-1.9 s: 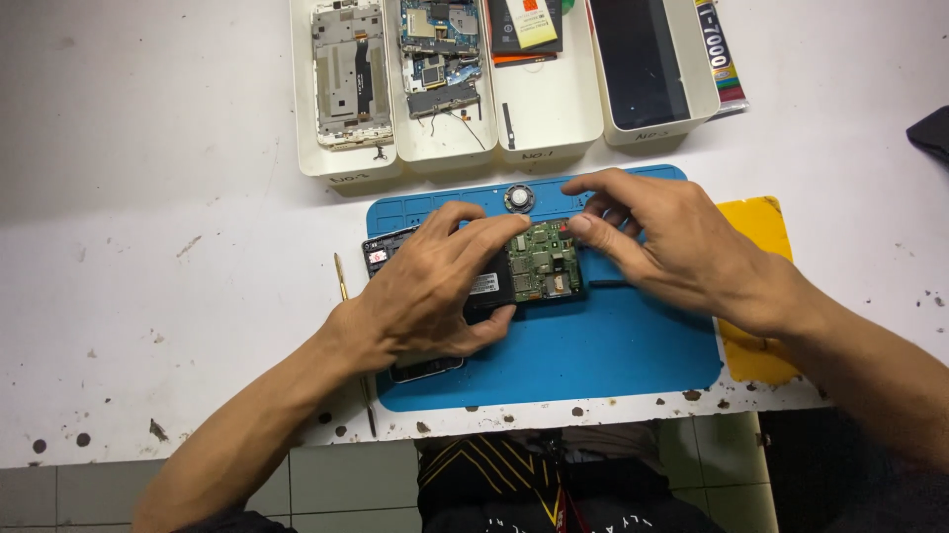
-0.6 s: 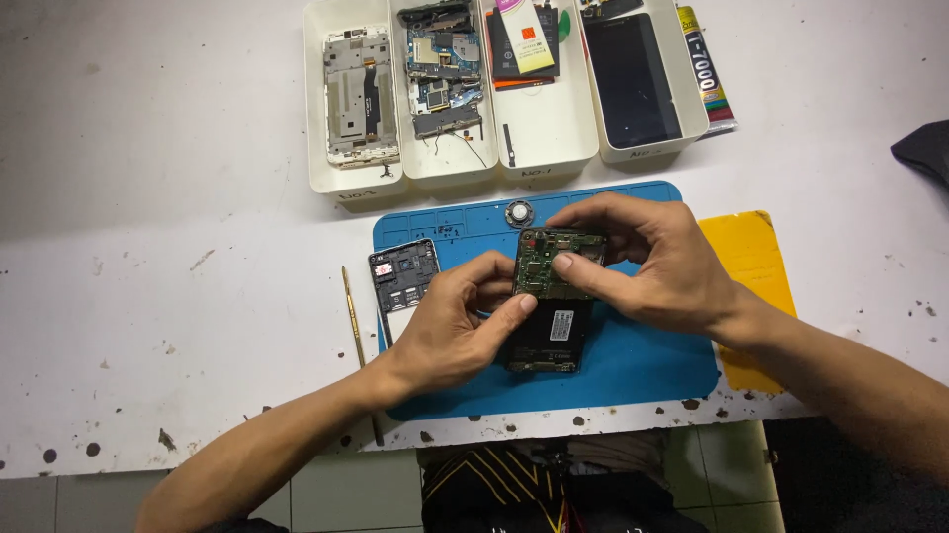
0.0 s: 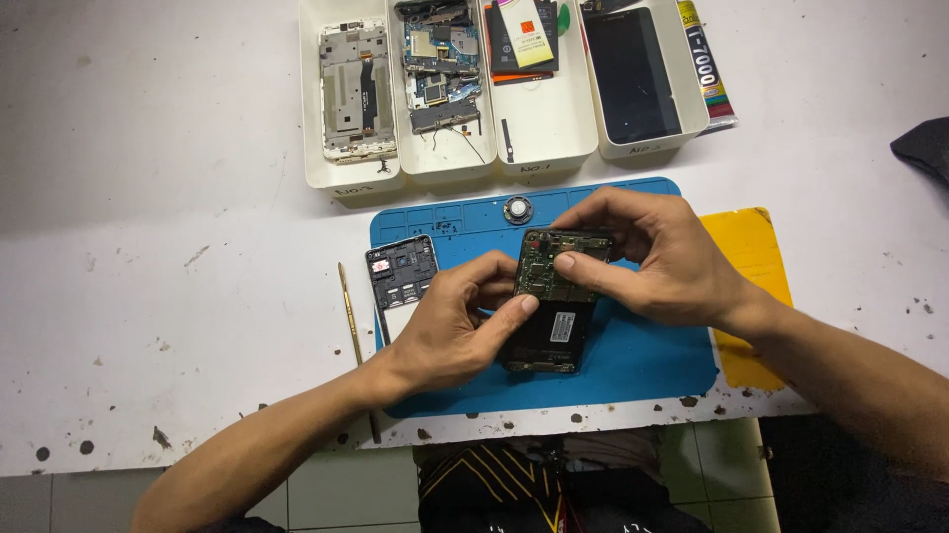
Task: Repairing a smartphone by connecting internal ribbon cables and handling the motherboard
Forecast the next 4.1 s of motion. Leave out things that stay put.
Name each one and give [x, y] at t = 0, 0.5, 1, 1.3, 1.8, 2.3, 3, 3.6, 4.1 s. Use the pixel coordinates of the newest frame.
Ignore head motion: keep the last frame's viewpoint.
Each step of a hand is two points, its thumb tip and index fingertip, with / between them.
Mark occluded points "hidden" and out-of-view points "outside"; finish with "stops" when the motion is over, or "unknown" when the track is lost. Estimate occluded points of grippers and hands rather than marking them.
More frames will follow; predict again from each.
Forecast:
opened black smartphone with green motherboard: [556, 301] [552, 294] [551, 309] [539, 304] [544, 314] [530, 309] [532, 312] [526, 306] [527, 306]
left hand: [533, 301]/[536, 292] [530, 283]/[535, 279] [531, 302]/[537, 270] [515, 272]/[521, 250] [522, 277]/[523, 266] [519, 268]/[514, 261] [522, 274]/[516, 268] [502, 257]/[506, 230] [493, 293]/[500, 236]
right hand: [559, 265]/[552, 234] [565, 270]/[549, 233] [560, 277]/[545, 249] [550, 283]/[536, 240] [552, 280]/[537, 251] [549, 283]/[521, 236] [541, 278]/[526, 256] [549, 294]/[526, 215] [540, 295]/[532, 228]

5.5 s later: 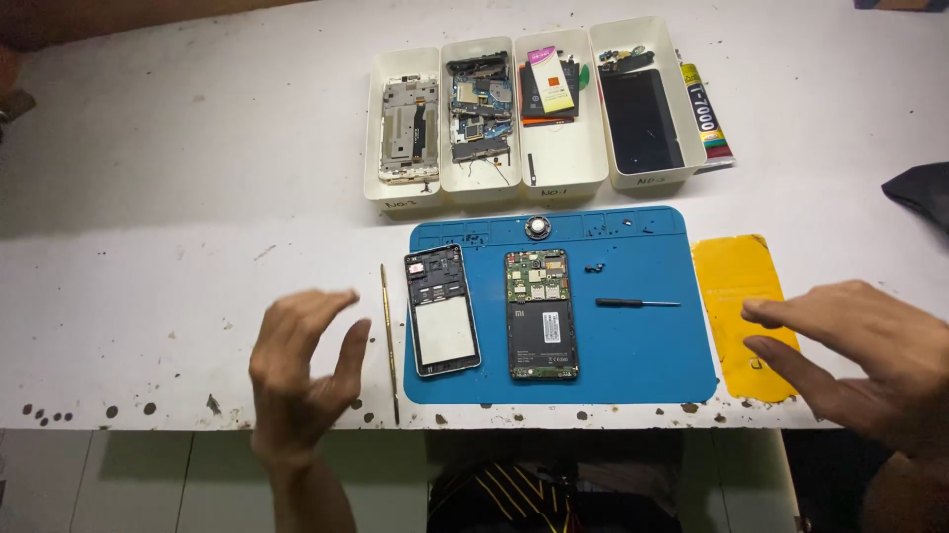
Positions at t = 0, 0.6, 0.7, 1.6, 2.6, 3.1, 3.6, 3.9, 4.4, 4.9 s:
left hand: [363, 318]/[351, 299] [358, 330]/[348, 322] [355, 330]/[344, 320] [372, 340]/[354, 321] [386, 305]/[383, 282] [492, 248]/[526, 262] [486, 261]/[534, 257] [487, 275]/[538, 258] [486, 271]/[531, 250] [491, 279]/[536, 255]
right hand: [751, 350]/[754, 307] [788, 332]/[809, 298] [790, 330]/[807, 301] [825, 310]/[825, 297] [802, 273]/[798, 242] [568, 303]/[555, 259] [566, 340]/[546, 258] [577, 348]/[542, 256] [625, 255]/[614, 227] [597, 274]/[586, 239]

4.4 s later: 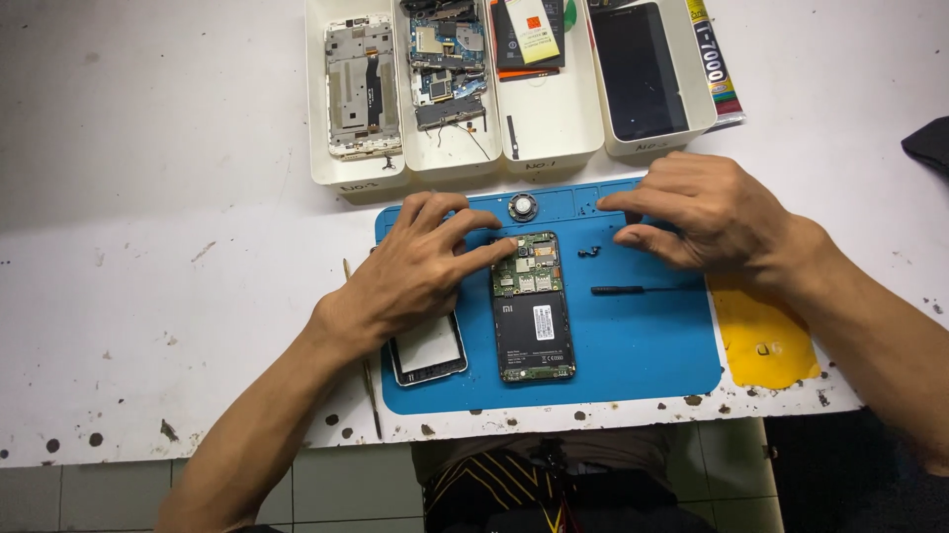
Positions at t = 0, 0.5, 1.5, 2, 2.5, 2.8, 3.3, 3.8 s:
left hand: [464, 263]/[515, 240] [470, 271]/[520, 245] [457, 237]/[487, 216] [455, 235]/[483, 223] [454, 233]/[486, 221] [479, 265]/[517, 239] [515, 287]/[529, 252] [523, 273]/[525, 252]
right hand: [620, 240]/[608, 206] [590, 264]/[576, 223] [581, 276]/[564, 220] [631, 186]/[613, 219] [698, 134]/[639, 194] [621, 235]/[610, 201] [614, 213]/[592, 220] [613, 212]/[589, 213]

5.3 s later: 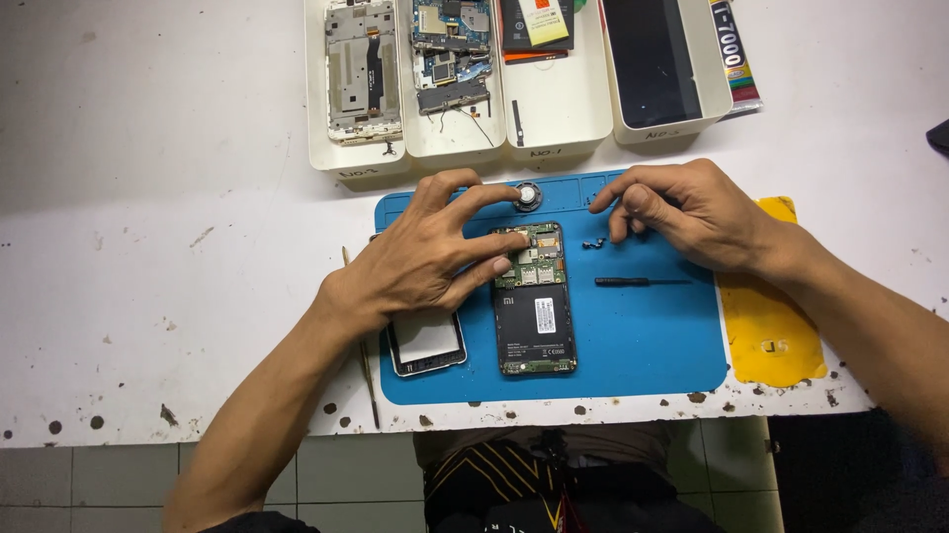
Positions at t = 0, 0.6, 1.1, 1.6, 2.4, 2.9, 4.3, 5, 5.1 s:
left hand: [505, 268]/[527, 238] [506, 272]/[523, 237] [507, 279]/[524, 244] [503, 274]/[516, 242] [499, 267]/[509, 231] [470, 241]/[509, 240] [474, 220]/[458, 220] [475, 267]/[528, 237] [473, 264]/[528, 237]
right hand: [626, 198]/[593, 209] [572, 303]/[544, 238] [568, 316]/[536, 245] [576, 302]/[541, 235] [597, 327]/[545, 235] [584, 241]/[583, 214] [634, 203]/[649, 193] [619, 231]/[610, 204] [617, 229]/[608, 205]

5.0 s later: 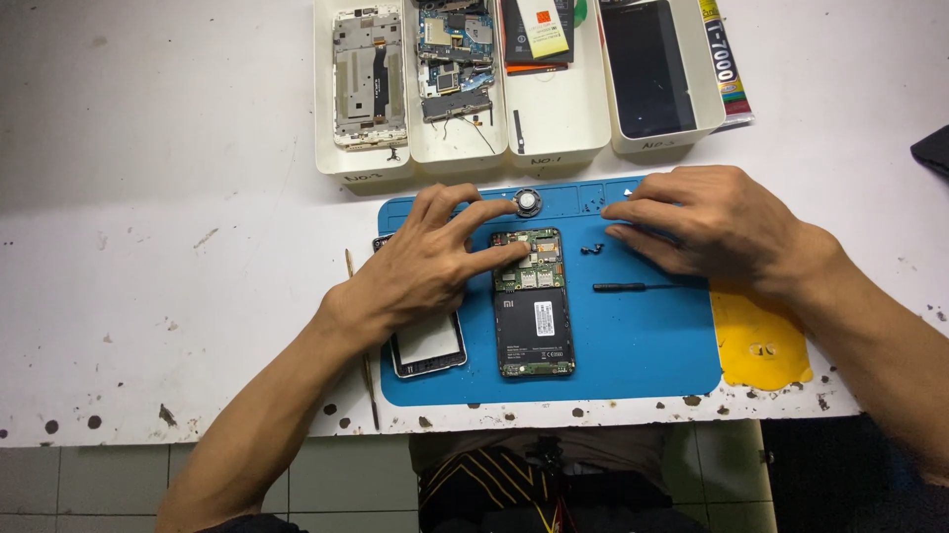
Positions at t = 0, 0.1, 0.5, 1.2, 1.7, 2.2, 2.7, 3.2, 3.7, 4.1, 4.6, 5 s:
left hand: [475, 272]/[527, 243] [473, 270]/[527, 244] [489, 256]/[533, 236] [508, 243]/[539, 243] [496, 236]/[527, 245] [446, 187]/[471, 168] [431, 196]/[437, 186] [430, 198]/[436, 187] [432, 201]/[439, 193] stops
right hand: [616, 239]/[607, 213] [614, 237]/[605, 214] [614, 239]/[601, 211] [615, 240]/[598, 211] [616, 244]/[606, 220] [622, 299]/[622, 291] [591, 247]/[588, 240] [622, 265]/[604, 237] [618, 249]/[598, 235] stops

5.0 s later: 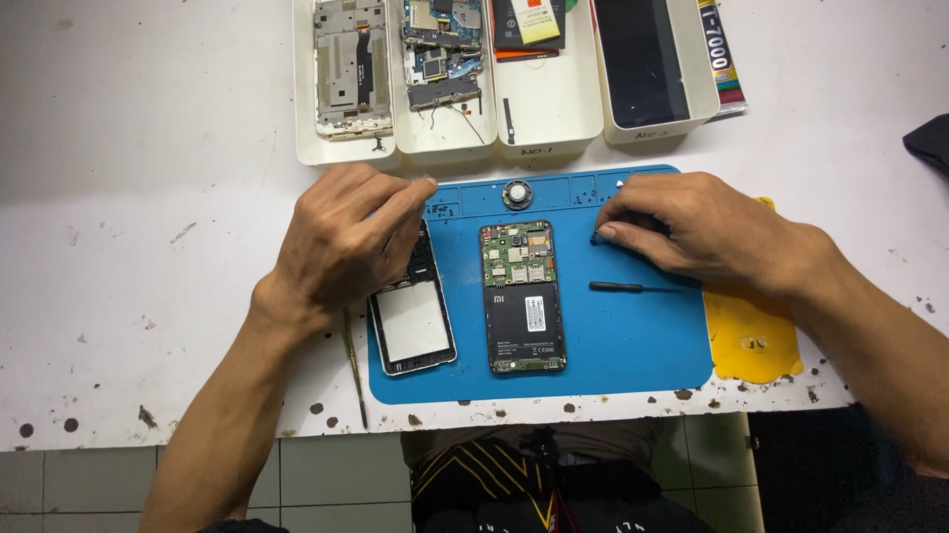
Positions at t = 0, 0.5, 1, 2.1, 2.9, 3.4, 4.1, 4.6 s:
small black flex cable component: [598, 235] [593, 242] [594, 239] [588, 243] [596, 252] [597, 258] [595, 260] [583, 253]
right hand: [609, 242]/[595, 227] [609, 238]/[595, 229] [617, 250]/[592, 233] [620, 254]/[599, 240] [616, 260]/[595, 246] [617, 268]/[598, 252] [611, 269]/[596, 257] [596, 255]/[584, 251]

